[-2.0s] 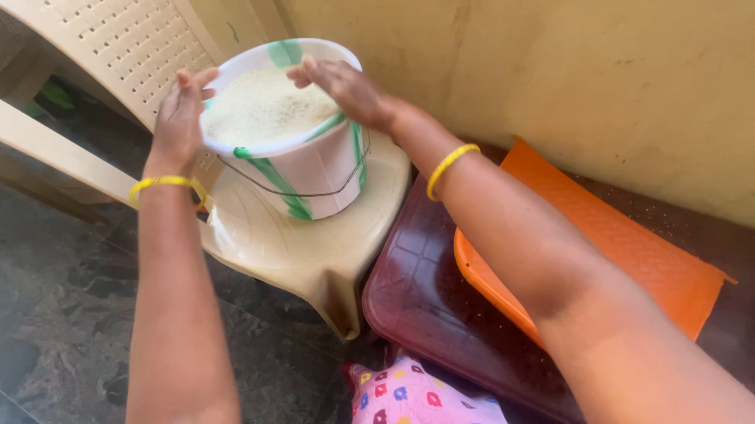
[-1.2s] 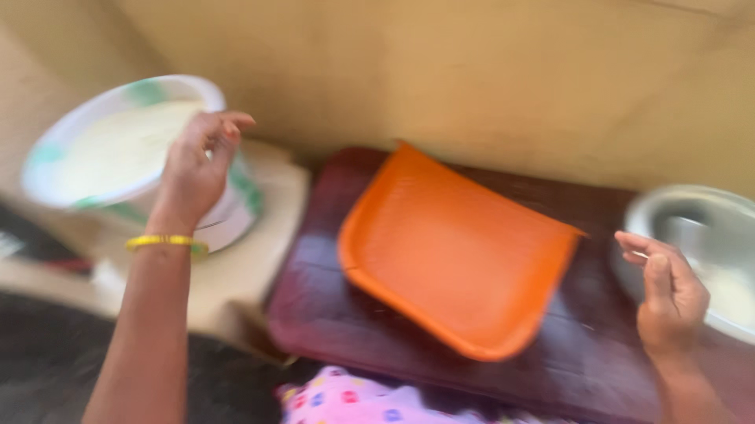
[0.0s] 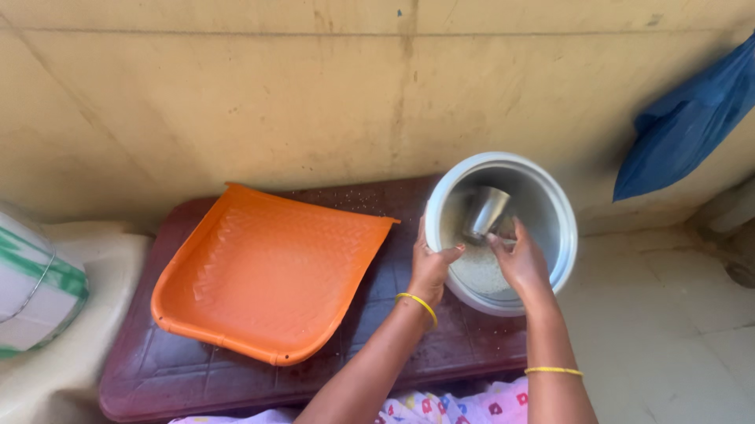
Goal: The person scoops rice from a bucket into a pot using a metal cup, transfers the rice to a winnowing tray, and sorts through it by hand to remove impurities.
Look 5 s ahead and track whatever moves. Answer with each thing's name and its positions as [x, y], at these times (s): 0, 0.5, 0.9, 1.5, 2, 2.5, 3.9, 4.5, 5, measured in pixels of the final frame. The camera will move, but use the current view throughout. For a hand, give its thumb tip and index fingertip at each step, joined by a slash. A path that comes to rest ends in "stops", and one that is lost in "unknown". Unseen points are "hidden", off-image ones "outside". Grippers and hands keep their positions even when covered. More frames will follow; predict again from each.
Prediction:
aluminium pot: [500, 233] [501, 241] [495, 235] [503, 232] [488, 220] [467, 220] [467, 220] [474, 215] [479, 203]
small steel cup: [487, 213] [496, 215] [490, 258] [473, 233] [500, 206] [391, 240] [471, 227] [467, 209] [467, 209]
portion of white rice: [479, 270] [469, 268] [465, 244] [464, 227] [497, 206] [385, 240] [289, 296] stops
left hand: [460, 250]/[442, 209] [461, 264]/[440, 211] [457, 253]/[429, 208] [459, 230]/[436, 201] [435, 208]/[437, 205] [268, 257]/[264, 236] [167, 267]/[159, 253] [169, 272]/[160, 256] [171, 272]/[155, 260]
right hand: [489, 237]/[518, 217] [473, 235]/[515, 203] [504, 262]/[492, 243] [461, 264]/[476, 221] [471, 229]/[511, 196] [380, 255]/[383, 218] [479, 235]/[476, 211] [470, 268]/[458, 248] [415, 275]/[422, 244]

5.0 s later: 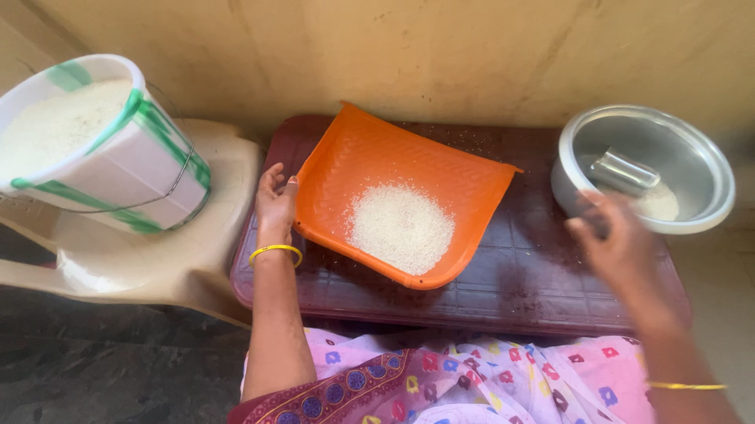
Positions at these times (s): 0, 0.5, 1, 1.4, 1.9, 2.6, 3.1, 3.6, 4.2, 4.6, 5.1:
orange plastic winnowing tray: [401, 197] [406, 201] [441, 248] stops
portion of white rice: [401, 228] [411, 230] [465, 269] [462, 269] [460, 268] [461, 265] [461, 265] [456, 268] stops
left hand: [296, 180]/[280, 165] [294, 174]/[282, 154] [379, 223]/[388, 206] [378, 233]/[382, 217] [383, 230]/[385, 216] [407, 233]/[413, 214] [399, 227]/[406, 215] [390, 233]/[396, 224] [408, 227]/[414, 210] [422, 217]/[423, 203] [386, 189]/[386, 189]
right hand: [571, 228]/[584, 196] [472, 247]/[473, 233] [546, 251]/[540, 236] [500, 245]/[496, 241] [472, 256]/[475, 250] [465, 205]/[467, 196] [468, 206]/[466, 201] [442, 234]/[442, 230] [453, 209]/[449, 209] [437, 208]/[432, 213] [442, 204]/[435, 202]

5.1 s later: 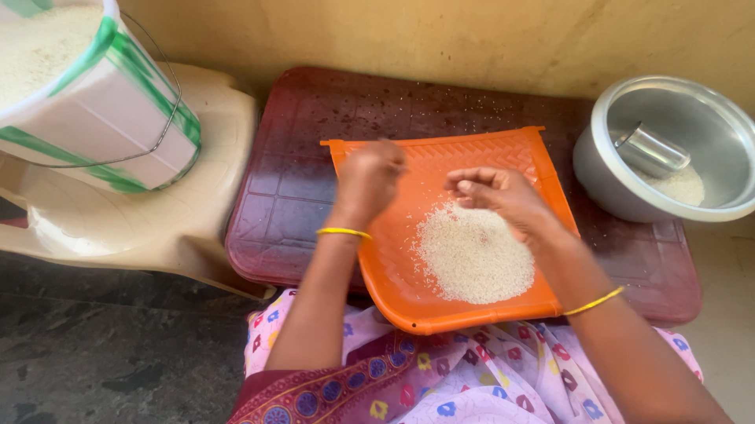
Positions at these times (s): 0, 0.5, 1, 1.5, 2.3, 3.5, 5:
orange plastic winnowing tray: [452, 227] [452, 227] [452, 227] [468, 217] [462, 213] stops
portion of white rice: [475, 253] [473, 254] [473, 243] [474, 231] [448, 227] [458, 222] [459, 220]
left hand: [400, 164]/[400, 164] [322, 157]/[331, 130] [344, 177]/[342, 147] [356, 158]/[336, 108] [361, 201]/[389, 188] [386, 230]/[410, 226] [410, 230]/[426, 213]
right hand: [462, 186]/[452, 182] [462, 252]/[452, 248] [511, 230]/[510, 216] [515, 215]/[525, 186] [492, 260]/[489, 255] [474, 250]/[460, 243] [499, 220]/[480, 208]

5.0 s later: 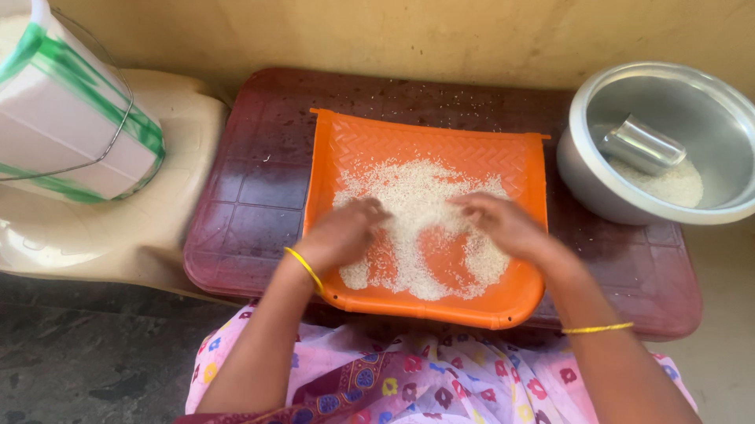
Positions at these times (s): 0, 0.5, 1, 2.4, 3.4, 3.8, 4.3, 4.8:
left hand: [374, 234]/[392, 217] [344, 214]/[362, 208] [345, 221]/[359, 218] [349, 222]/[359, 220] [351, 221]/[360, 218] [352, 217]/[369, 192] [342, 205]/[359, 147] [341, 205]/[368, 185]
right hand: [471, 223]/[451, 210] [471, 261]/[458, 265] [448, 210]/[432, 189] [528, 188]/[516, 179] [500, 178]/[495, 158] [502, 192]/[505, 195] [350, 248]/[342, 235] [487, 228]/[483, 219]

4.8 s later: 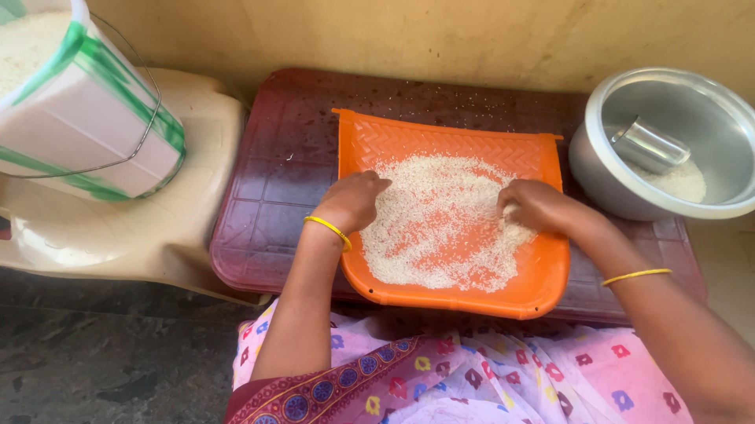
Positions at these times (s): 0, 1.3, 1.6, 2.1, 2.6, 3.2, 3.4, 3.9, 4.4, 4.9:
left hand: [362, 203]/[387, 183] [369, 204]/[389, 194] [368, 205]/[389, 194] [366, 206]/[389, 191] [366, 207]/[389, 191] [367, 205]/[389, 190] [369, 204]/[390, 191] [367, 210]/[386, 200] [443, 288]/[448, 288] [367, 212]/[389, 200]
right hand: [504, 224]/[499, 216] [419, 265]/[407, 266] [484, 216]/[473, 207] [463, 220]/[450, 216] [499, 195]/[492, 186] [402, 260]/[375, 251] [463, 193]/[456, 181] [534, 213]/[523, 204] [482, 296]/[470, 294] [517, 247]/[511, 250]

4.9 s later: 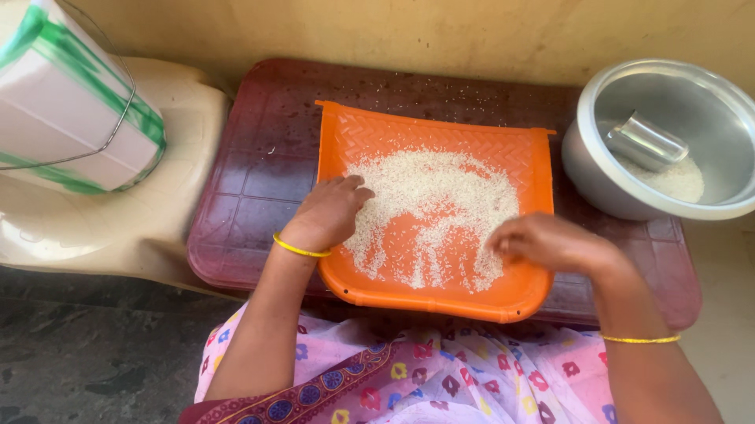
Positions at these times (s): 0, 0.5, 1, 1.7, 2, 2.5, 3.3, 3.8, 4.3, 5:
portion of white rice: [429, 210] [432, 209] [431, 210] [425, 212] [428, 211] [430, 221] [433, 226] [433, 224] [425, 219] [432, 217]
left hand: [347, 210]/[370, 198] [346, 217]/[365, 211] [345, 217]/[366, 208] [347, 217]/[365, 210] [350, 217]/[365, 213] [357, 191]/[367, 145] [351, 198]/[374, 185] [353, 200]/[368, 193] [352, 209]/[366, 203] [373, 228]/[387, 212]
right hand: [500, 249]/[495, 251] [524, 187]/[517, 177] [520, 197]/[512, 182] [463, 210]/[456, 186] [509, 202]/[511, 176] [373, 197]/[375, 191] [505, 182]/[496, 180] [516, 201]/[513, 188] [464, 219]/[460, 200] [489, 209]/[481, 196]

